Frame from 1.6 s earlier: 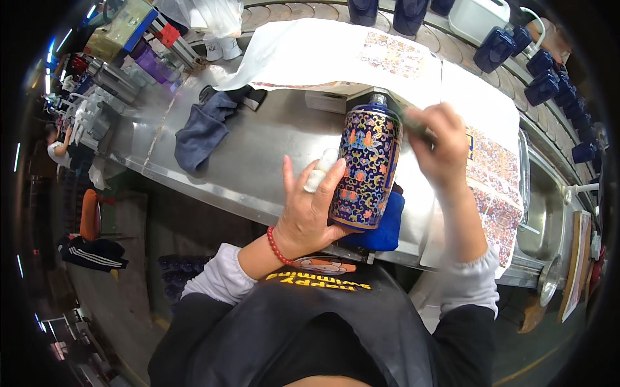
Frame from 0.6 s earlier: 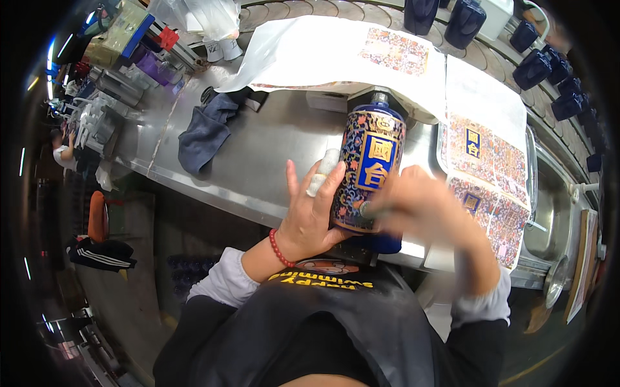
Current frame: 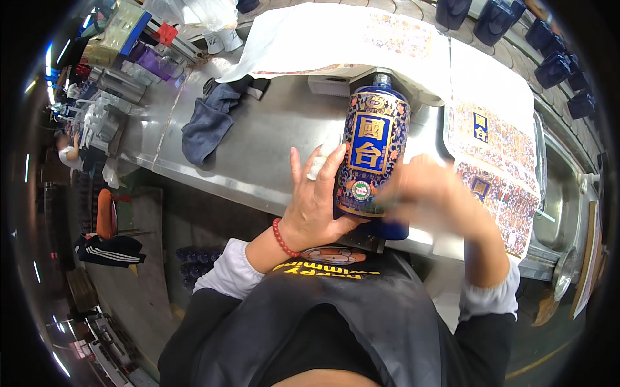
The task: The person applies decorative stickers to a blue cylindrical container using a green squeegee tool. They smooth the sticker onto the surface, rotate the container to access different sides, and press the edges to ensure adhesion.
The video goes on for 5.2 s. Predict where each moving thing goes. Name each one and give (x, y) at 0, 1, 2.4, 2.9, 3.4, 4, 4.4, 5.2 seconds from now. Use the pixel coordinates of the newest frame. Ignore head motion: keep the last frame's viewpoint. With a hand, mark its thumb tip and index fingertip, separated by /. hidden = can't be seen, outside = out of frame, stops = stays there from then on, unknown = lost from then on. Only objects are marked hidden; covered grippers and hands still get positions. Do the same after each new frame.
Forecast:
green squeegee: (389, 201) (399, 182) (408, 195) stops
left hand: (368, 215)/(344, 147) (370, 213)/(343, 141) (375, 241)/(376, 182) (368, 239)/(367, 194) (350, 234)/(357, 207) (350, 224)/(367, 213) (351, 219)/(369, 211) (351, 221)/(363, 209)
right hand: (393, 186)/(388, 176) (389, 215)/(380, 198) (411, 183)/(411, 177) stops

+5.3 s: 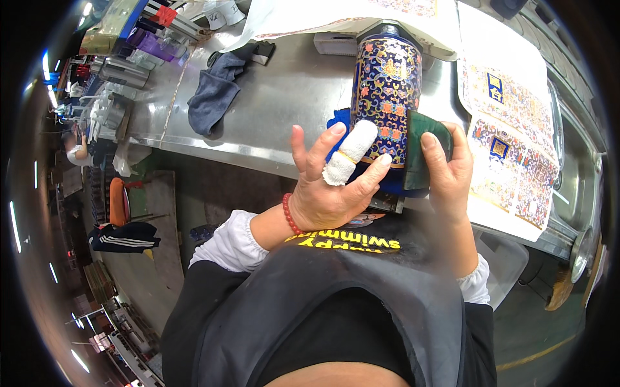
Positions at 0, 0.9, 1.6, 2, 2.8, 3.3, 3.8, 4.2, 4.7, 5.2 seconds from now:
green squeegee: (424, 148) (424, 149) (414, 94) (432, 119) (432, 130) (434, 129) (411, 58) (384, 114) (441, 36) (443, 56)
left hand: (369, 178)/(383, 164) (362, 180)/(383, 168) (377, 173)/(353, 109) (379, 181)/(361, 89) (378, 162)/(382, 83) (382, 107)/(397, 52) (379, 178)/(362, 103) (378, 173)/(349, 97) (380, 176)/(349, 98) (386, 174)/(358, 93)
right hand: (424, 134)/(424, 129) (424, 137)/(424, 134) (399, 115)/(394, 96) (432, 117)/(434, 110) (430, 120)/(434, 118) (432, 126)/(439, 115) (400, 90)/(393, 71) (405, 108)/(397, 93) (418, 52)/(416, 45) (434, 42)/(437, 39)

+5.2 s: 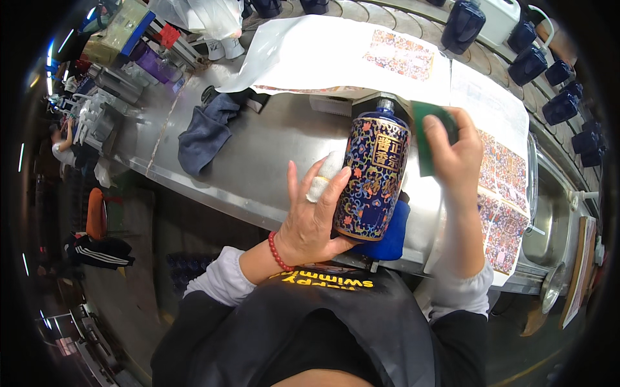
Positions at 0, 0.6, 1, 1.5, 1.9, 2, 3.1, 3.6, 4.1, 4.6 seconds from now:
green squeegee: (431, 134) (403, 193) (421, 201) (429, 203) (434, 187) (434, 186) (428, 181) (393, 207) (439, 191) (391, 192)
left hand: (365, 237)/(348, 169) (359, 258)/(352, 169) (349, 226)/(373, 171) (370, 166)/(353, 123) (377, 168)/(357, 116) (386, 174)/(356, 111) (359, 163)/(363, 117) (345, 206)/(371, 146) (350, 167)/(356, 117) (365, 158)/(366, 115)
right hand: (425, 120)/(429, 114) (400, 192)/(410, 182) (421, 193)/(424, 189) (432, 197)/(436, 188) (434, 183)/(439, 178) (434, 183)/(438, 177) (421, 184)/(428, 171) (405, 215)/(401, 194) (431, 194)/(440, 185) (405, 204)/(396, 187)

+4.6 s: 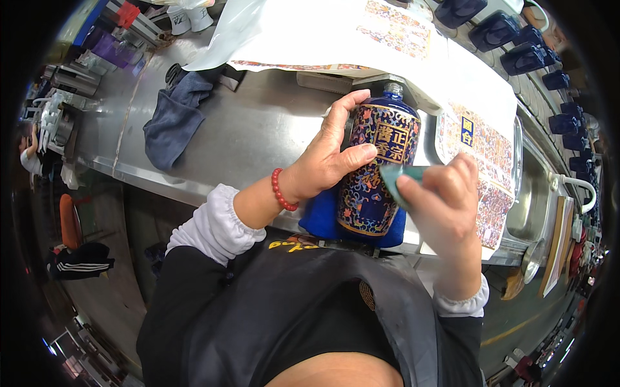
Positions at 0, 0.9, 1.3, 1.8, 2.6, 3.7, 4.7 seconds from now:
green squeegee: (399, 184) (377, 171) (397, 211) (387, 213) (413, 228) hidden hidden
left hand: (373, 149)/(367, 96) (357, 228)/(368, 189) (361, 232)/(353, 162) (357, 221)/(353, 170) (364, 223)/(370, 157) (355, 223)/(352, 141) (361, 238)/(358, 143)
right hand: (411, 195)/(407, 180) (404, 157)/(398, 149) (400, 208)/(398, 194) (402, 218)/(406, 207) (401, 227)/(412, 218) (387, 217)/(414, 173) (378, 218)/(410, 166)

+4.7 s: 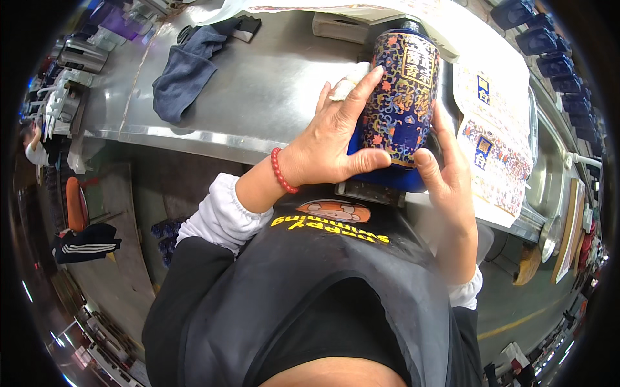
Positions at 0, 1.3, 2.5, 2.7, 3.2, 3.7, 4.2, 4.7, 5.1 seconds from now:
left hand: (388, 174)/(379, 72) (383, 171)/(371, 85) (373, 171)/(401, 155) (380, 157)/(407, 125) (364, 169)/(388, 164) (359, 174)/(382, 158) (364, 156)/(387, 131) (368, 166)/(390, 153) (369, 171)/(389, 160)
right hand: (404, 154)/(432, 105) (397, 157)/(424, 107) (410, 161)/(424, 110) (408, 171)/(429, 114) (398, 170)/(426, 115) (401, 169)/(427, 116) (396, 163)/(433, 119) (393, 163)/(428, 118) (392, 163)/(426, 118)

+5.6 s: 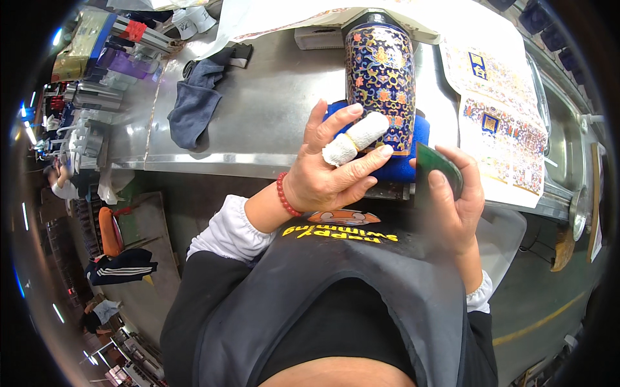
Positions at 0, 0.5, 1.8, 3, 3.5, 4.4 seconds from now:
green squeegee: (435, 174) (432, 167) (399, 166) (388, 183) (398, 161) (425, 155)
left hand: (369, 174)/(385, 150) (376, 174)/(393, 149) (376, 155)/(355, 78) (373, 162)/(356, 81) (368, 147)/(353, 76) (373, 153)/(352, 76)
right hand: (431, 174)/(437, 147) (433, 161)/(439, 153) (414, 188)/(406, 178) (403, 173)/(397, 164) (407, 176)/(398, 163) (422, 160)/(417, 147)

